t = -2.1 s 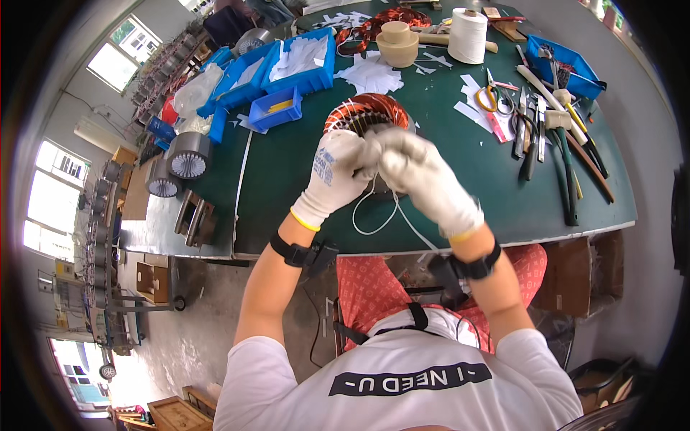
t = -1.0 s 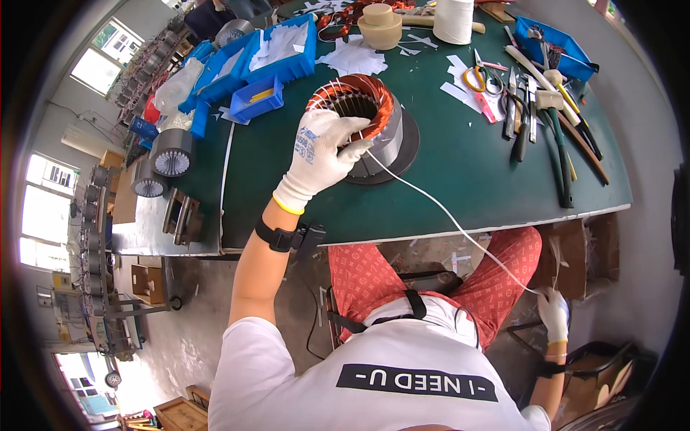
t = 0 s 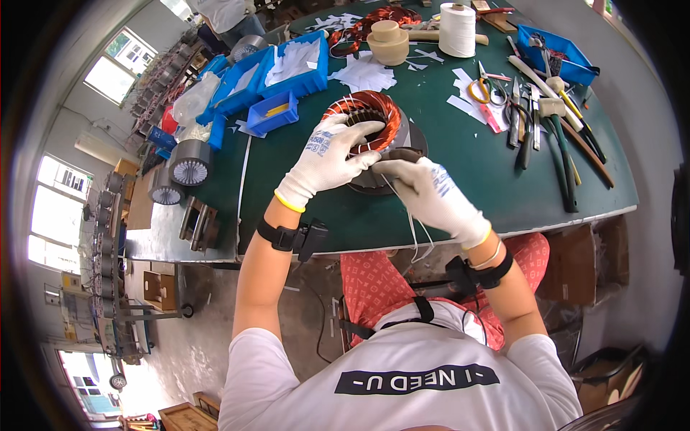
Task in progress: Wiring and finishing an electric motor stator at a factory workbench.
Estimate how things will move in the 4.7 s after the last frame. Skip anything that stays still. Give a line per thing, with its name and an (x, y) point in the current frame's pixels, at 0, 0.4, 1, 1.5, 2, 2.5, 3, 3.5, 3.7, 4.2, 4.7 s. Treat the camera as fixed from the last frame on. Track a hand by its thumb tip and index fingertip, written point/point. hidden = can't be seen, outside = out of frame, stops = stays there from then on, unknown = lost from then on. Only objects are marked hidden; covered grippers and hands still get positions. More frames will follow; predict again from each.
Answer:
white lacing cord: (413, 232) (403, 221) (407, 204) (467, 210) (428, 192) (488, 242) (451, 257) (418, 221) (396, 237) (418, 244) (480, 249)
left hand: (374, 155)/(377, 127) (368, 152)/(363, 111) (375, 159)/(370, 137) (375, 158)/(374, 140) (373, 154)/(379, 143) (359, 148)/(361, 133) (368, 141)/(377, 138) (371, 151)/(380, 142) (377, 158)/(377, 146) (386, 156)/(379, 141) (387, 156)/(379, 140)
right hand: (397, 180)/(382, 173) (392, 141)/(404, 127) (424, 151)/(419, 137) (580, 261)/(576, 254) (449, 217)/(459, 219) (624, 361)/(630, 351) (617, 292)/(616, 282) (394, 150)/(399, 152) (403, 192)/(391, 190) (377, 196)/(373, 195) (587, 363)/(590, 364)

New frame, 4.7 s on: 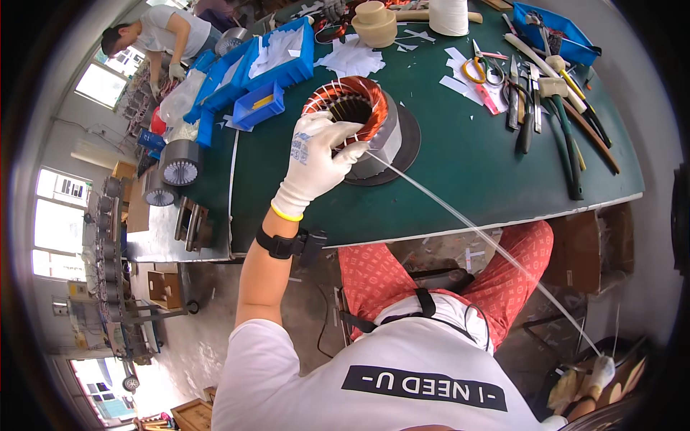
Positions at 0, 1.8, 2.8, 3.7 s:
white lacing cord: (480, 232) (483, 177) (398, 207) (487, 207)
left hand: (366, 145)/(357, 128) (356, 146)/(350, 134) (361, 147)/(353, 144) (366, 141)/(358, 127)
right hand: (593, 349)/(596, 350) (596, 247)/(597, 233) (363, 143)/(351, 150) (569, 313)/(572, 314)

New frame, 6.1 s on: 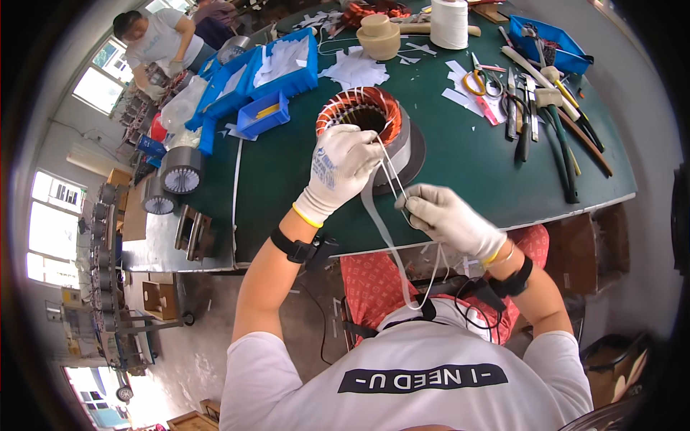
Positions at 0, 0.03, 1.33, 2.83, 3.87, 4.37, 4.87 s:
white lacing cord: (392, 248) (384, 249) (427, 203) (497, 188) (397, 216) (406, 199) (425, 209)
left hand: (374, 158)/(379, 152) (373, 158)/(379, 152) (378, 155)/(370, 140) (374, 154)/(370, 116) (375, 148)/(381, 129) (383, 150)/(375, 135) (380, 147)/(328, 108)
right hand: (412, 196)/(402, 205) (410, 206)/(401, 213) (513, 235)/(496, 206) (617, 241)/(621, 231) (382, 147)/(370, 156) (460, 228)/(459, 219) (495, 206)/(482, 179)

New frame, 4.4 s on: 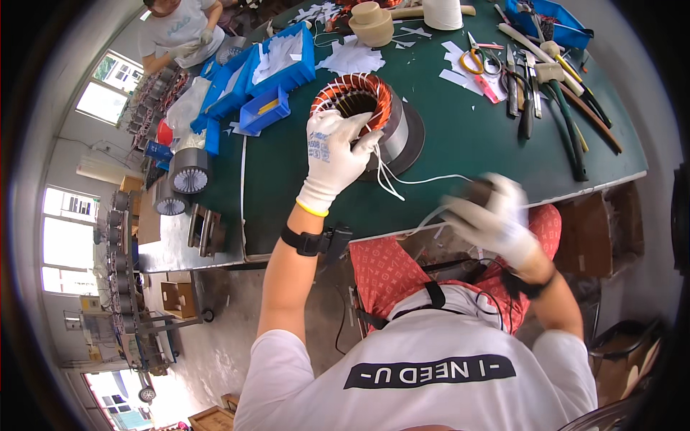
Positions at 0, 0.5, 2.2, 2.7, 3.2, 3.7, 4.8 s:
white lacing cord: (412, 182) (431, 192) (509, 169) (427, 162) (415, 183) (407, 172) (418, 199)
left hand: (384, 134)/(375, 119) (379, 131)/(323, 95) (377, 136)/(373, 122) (382, 133)/(370, 99) (379, 136)/(380, 118) (386, 134)/(373, 117) (384, 132)/(373, 91)
right hand: (468, 211)/(466, 202) (504, 188)/(488, 159) (630, 239)/(625, 217) (391, 120)/(401, 110) (378, 126)/(362, 137) (440, 207)/(436, 193) (404, 142)/(397, 129)

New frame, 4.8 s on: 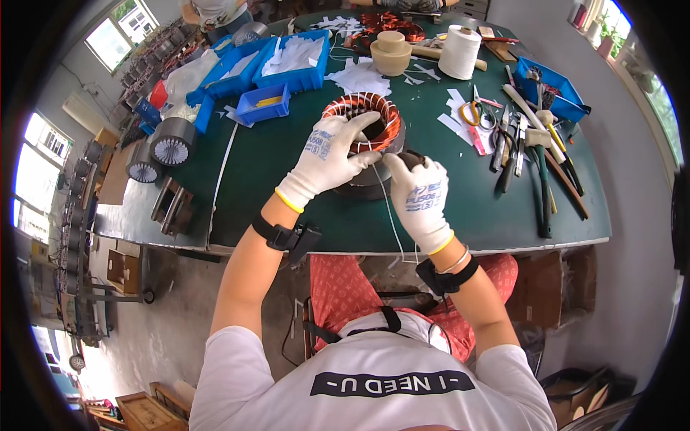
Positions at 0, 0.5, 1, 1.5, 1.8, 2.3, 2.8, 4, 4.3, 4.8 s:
motor stator with copper windings: (362, 134) (366, 128) (363, 131) (364, 132) (361, 132) (368, 132) (365, 131) (370, 131) (377, 131) (375, 130)
white lacing cord: (392, 223) (397, 225) (398, 211) (391, 204) (375, 190) (474, 195) (388, 173) (448, 209) (396, 200) (405, 199)
left hand: (376, 155)/(377, 115) (373, 151)/(379, 114) (369, 155)/(366, 131) (368, 147)/(361, 88) (370, 152)/(368, 113) (376, 156)/(376, 147) (374, 155)/(370, 150) (378, 156)/(375, 138) (388, 149)/(345, 95) (376, 149)/(375, 87)
right hand: (391, 168)/(388, 155) (394, 157)/(394, 147) (400, 107)/(390, 104) (376, 105)/(378, 94) (394, 177)/(390, 167) (569, 243)/(570, 234) (408, 181)/(394, 189) (525, 250)/(524, 241) (418, 169)/(404, 142) (411, 114)/(416, 96)

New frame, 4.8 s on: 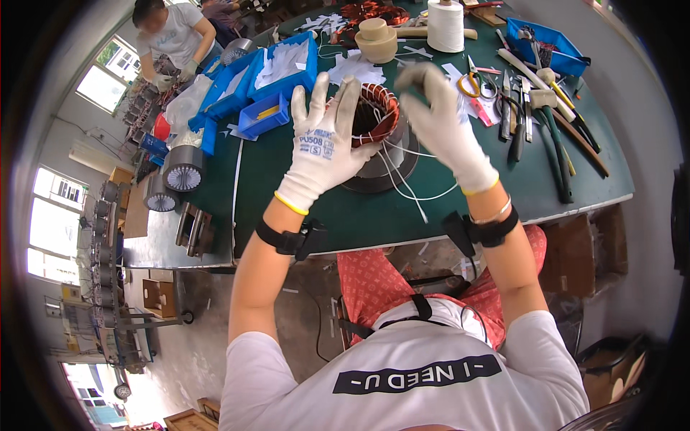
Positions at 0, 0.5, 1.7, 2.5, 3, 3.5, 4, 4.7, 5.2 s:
white lacing cord: (408, 189) (403, 166) (410, 204) (398, 228) (468, 175) (396, 182) (412, 160) (428, 137) (395, 175)
left hand: (372, 143)/(355, 82) (373, 148)/(366, 110) (375, 149)/(376, 140) (372, 155)/(376, 150) (378, 147)/(374, 131) (382, 142)/(325, 108) (378, 142)/(367, 85) (383, 150)/(371, 116) (380, 147)/(373, 111)
right hand: (396, 101)/(397, 82) (420, 133)/(405, 128) (399, 154)/(413, 146) (383, 184)/(375, 181) (549, 206)/(547, 192) (413, 156)/(397, 148) (398, 95)/(400, 81) (503, 135)/(493, 115) (387, 125)/(389, 139)

